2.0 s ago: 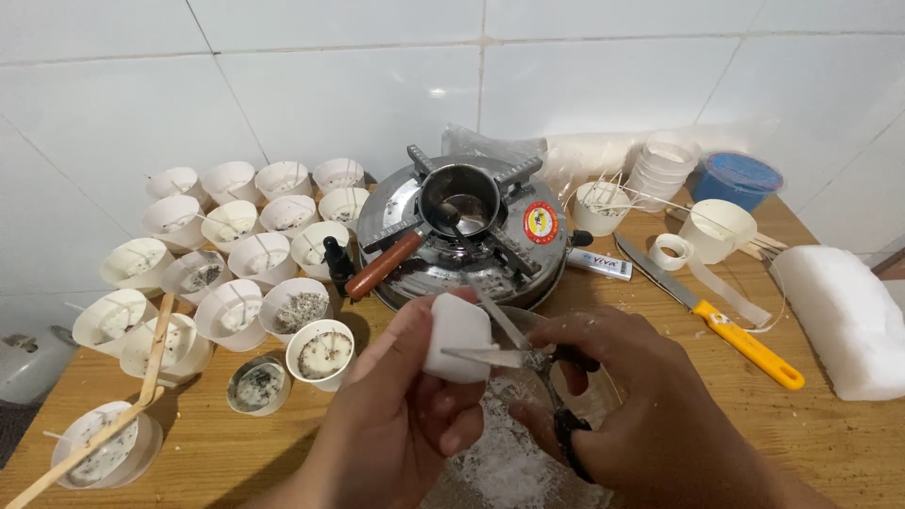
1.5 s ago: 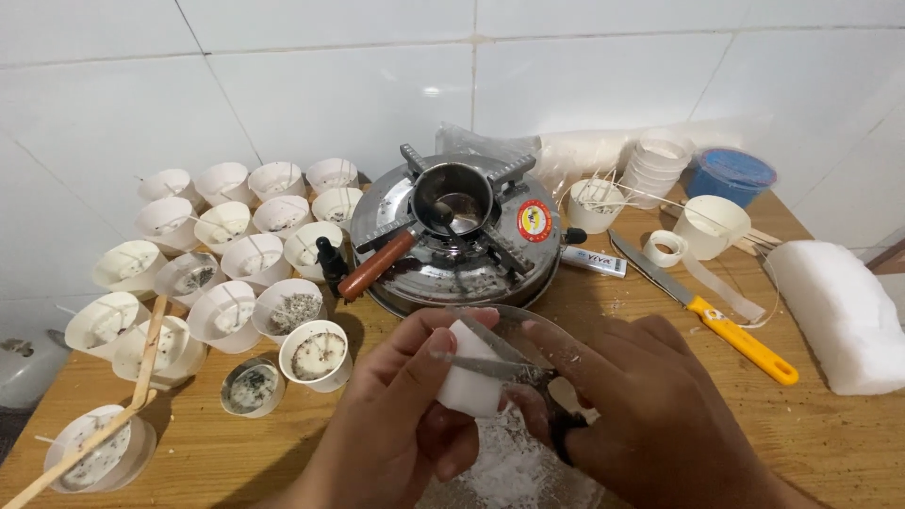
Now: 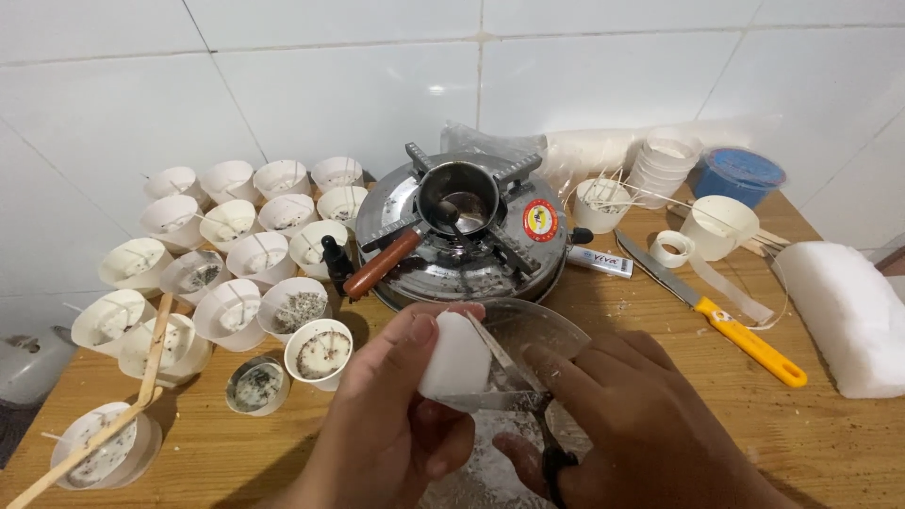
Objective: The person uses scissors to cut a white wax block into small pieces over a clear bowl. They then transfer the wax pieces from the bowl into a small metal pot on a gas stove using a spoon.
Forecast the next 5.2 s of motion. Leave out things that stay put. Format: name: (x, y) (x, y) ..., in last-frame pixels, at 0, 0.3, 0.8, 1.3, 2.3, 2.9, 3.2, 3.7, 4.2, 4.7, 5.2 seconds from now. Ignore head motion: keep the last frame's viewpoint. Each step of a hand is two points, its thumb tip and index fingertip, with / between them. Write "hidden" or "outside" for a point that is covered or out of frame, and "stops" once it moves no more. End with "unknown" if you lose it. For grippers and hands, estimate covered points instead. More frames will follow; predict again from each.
small white wax block: (455, 358) (453, 366) (460, 365) (458, 362) (453, 360) (450, 359) (455, 361) (466, 372) (473, 375) (457, 353) (459, 351)
black-handled scissors: (537, 400) (536, 390) (535, 403) (529, 406) (530, 409) (530, 407) (530, 408) (534, 410) (535, 405) (556, 367) (593, 348)
left hand: (424, 317)/(477, 317) (423, 319)/(476, 321) (433, 321)/(478, 322) (431, 317)/(476, 325) (425, 316)/(467, 327) (416, 311)/(465, 322) (428, 315)/(467, 332) (448, 324)/(477, 343) (455, 332)/(453, 365) (441, 354)/(450, 297) (453, 374)/(444, 288)
right hand: (504, 440)/(517, 352) (531, 406)/(535, 361) (506, 426)/(536, 361) (501, 453)/(515, 358) (500, 440)/(536, 393) (505, 429)/(527, 377) (501, 439)/(530, 364) (503, 454)/(530, 354) (503, 444)/(533, 347) (539, 393)/(539, 329) (575, 382)/(579, 339)

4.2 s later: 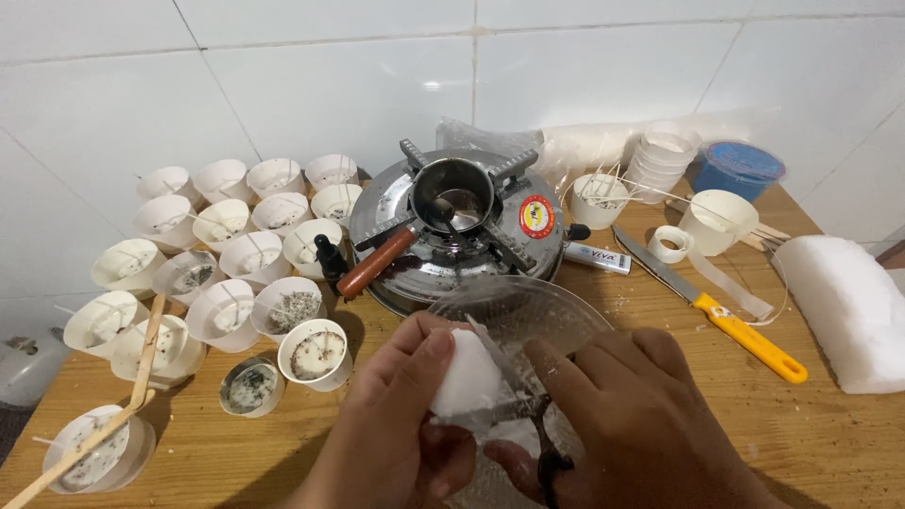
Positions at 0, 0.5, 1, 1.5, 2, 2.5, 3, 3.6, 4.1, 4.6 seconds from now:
small white wax block: (468, 376) (448, 358) (435, 385) (397, 448) (358, 493) (361, 505) (450, 508) outside (506, 507) outside
black-handled scissors: (532, 406) (552, 368) (591, 347) (617, 375) (683, 347) (684, 421) (668, 440) stops
left hand: (449, 332)/(448, 366) (433, 356)/(443, 298) (445, 376)/(437, 289) (446, 390)/(428, 301) (437, 394)/(434, 307) (449, 393)/(420, 304) (498, 430)/(448, 308) (503, 440)/(486, 368) (526, 491)/(492, 358) (507, 455)/(465, 345)
right hand: (499, 445)/(529, 347) (535, 394)/(535, 329) (572, 382)/(576, 338) (610, 401)/(605, 366) (694, 396)/(692, 358) (659, 463)/(719, 418) (615, 407)/(622, 347) (502, 445)/(505, 369) (584, 355)/(508, 362) (567, 364)/(454, 413)

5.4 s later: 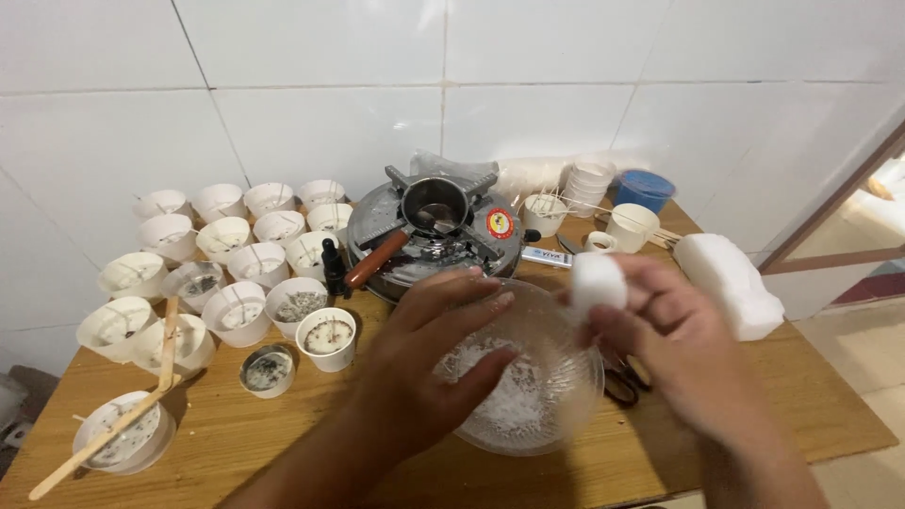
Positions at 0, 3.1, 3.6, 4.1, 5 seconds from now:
small white wax block: (598, 284) (659, 328) stops
clear ribbed plastic bowl: (515, 368) (515, 368) (515, 368) (511, 347) (624, 274)
small metal pot with wooden handle: (436, 206) (436, 206) (436, 206) (436, 206) (455, 230)
left hand: (510, 348)/(506, 302) (370, 321)/(386, 164) (456, 359)/(452, 330) (386, 258)/(350, 250) (376, 301)/(339, 301)
right hand: (595, 310)/(589, 269) (700, 233)/(632, 216) (504, 260)/(512, 267) (522, 286)/(556, 295) (632, 240)/(641, 244)

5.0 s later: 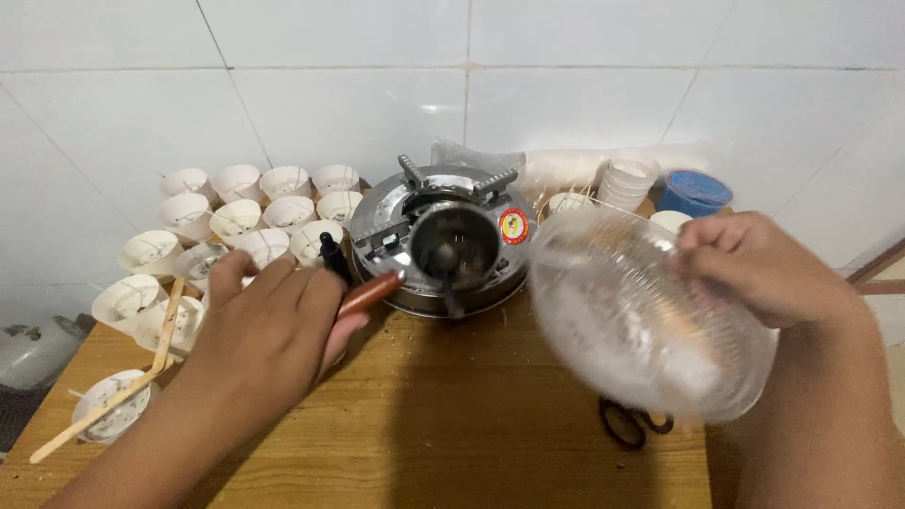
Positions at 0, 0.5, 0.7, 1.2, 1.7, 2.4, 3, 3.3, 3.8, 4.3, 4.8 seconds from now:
clear ribbed plastic bowl: (646, 314) (607, 207) (576, 202) (522, 208) (498, 224) (395, 226) (423, 240) (422, 248) (423, 253) (440, 268) (452, 283)
small metal pot with wooden handle: (454, 246) (473, 406) (479, 412) (493, 404) (474, 394) stops
metal spoon: (450, 287) (450, 287) (450, 287) (450, 287) (450, 287) (450, 287) (494, 427) (526, 397) (524, 385) (570, 338) (498, 359)
left hand: (362, 316)/(324, 313) (368, 443)/(321, 432) (377, 452)/(334, 438) (400, 451)/(359, 435) (377, 402)/(361, 335) (335, 267)/(336, 208) (364, 280)/(330, 214) (366, 283)/(346, 210) (367, 283)/(344, 215) (373, 297)/(381, 229) (363, 321)/(388, 233)
right hand: (671, 264)/(681, 271) (669, 207)/(678, 219) (642, 204)/(660, 222) (600, 215)/(621, 233) (587, 226)/(606, 246) (630, 312)/(598, 311) (494, 463)/(499, 445) (527, 387)/(527, 381) (567, 388)/(544, 387) (703, 341)/(651, 335) (530, 389)/(515, 394)

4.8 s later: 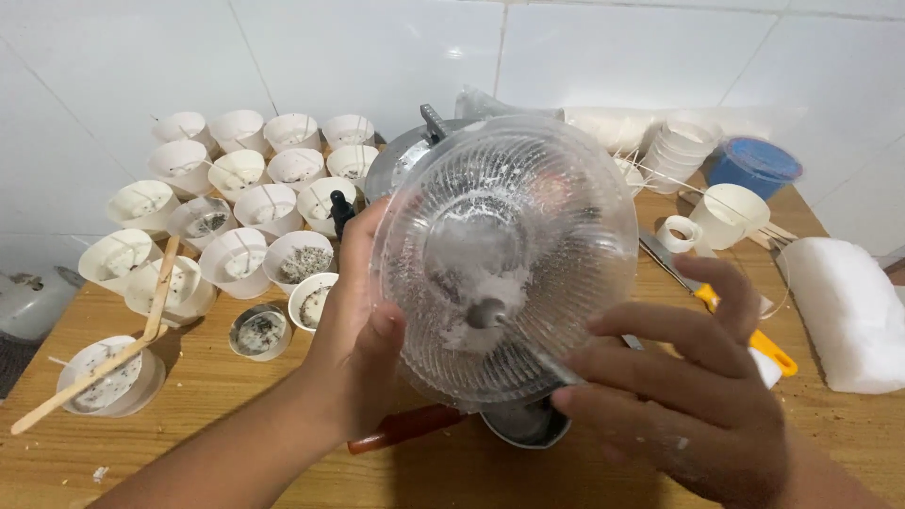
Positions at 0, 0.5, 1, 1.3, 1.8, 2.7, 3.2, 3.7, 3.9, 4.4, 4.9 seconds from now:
clear ribbed plastic bowl: (503, 264) (504, 269) (517, 291) (509, 282) (473, 247) (465, 237) (418, 200) (425, 207) (431, 211) (440, 214) (459, 225)
metal spoon: (534, 349) (542, 290) (514, 315) (548, 301) (582, 266) (578, 287) (598, 317) (577, 364) (577, 363) (576, 369) (616, 325)
left hand: (387, 315)/(412, 193) (387, 308)/(411, 195) (401, 318)/(429, 202) (395, 314)/(418, 200) (374, 297)/(373, 183) (407, 288)/(388, 199) (364, 258)/(338, 174) (365, 267)/(339, 169) (371, 268)/(345, 173) (371, 272)/(347, 166) (407, 290)/(356, 183)
right hand: (585, 396)/(563, 398) (642, 365)/(582, 330) (582, 367)/(557, 349) (632, 344)/(587, 331) (679, 275)/(629, 278) (680, 252)/(642, 270) (688, 247)/(660, 283) (688, 374)/(612, 375) (686, 381)/(614, 379) (676, 389)/(613, 384) (715, 222)/(679, 281)

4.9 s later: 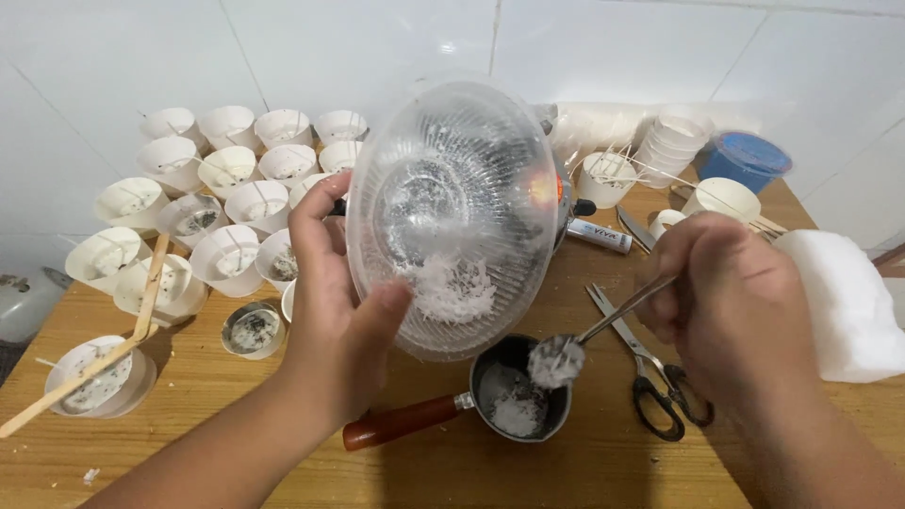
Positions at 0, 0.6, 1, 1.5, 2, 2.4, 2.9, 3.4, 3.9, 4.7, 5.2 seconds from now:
clear ribbed plastic bowl: (451, 219) (473, 235) (462, 221) (463, 224) (435, 206) (420, 196) (427, 198) (433, 201) (440, 206) (465, 222) (498, 249)
metal spoon: (608, 320) (520, 278) (558, 262) (523, 303) (577, 282) (584, 322) (566, 352) (560, 376) (563, 358) (576, 285) (505, 347)
left hand: (399, 285)/(347, 178) (414, 298)/(379, 190) (423, 297)/(368, 187) (440, 303)/(368, 194) (411, 277)/(347, 182) (392, 266)/(337, 176) (392, 274)/(348, 181) (396, 276)/(354, 182) (400, 279)/(361, 185) (415, 319)/(387, 189) (423, 354)/(412, 204)
right hand: (705, 215)/(671, 275) (627, 282)/(575, 282) (657, 241)/(607, 259) (598, 263)/(562, 291) (679, 218)/(634, 255) (663, 234)/(629, 291) (657, 368)/(602, 368) (627, 383)/(582, 380) (644, 360)/(598, 366) (728, 303)/(659, 298) (595, 442)/(551, 417)

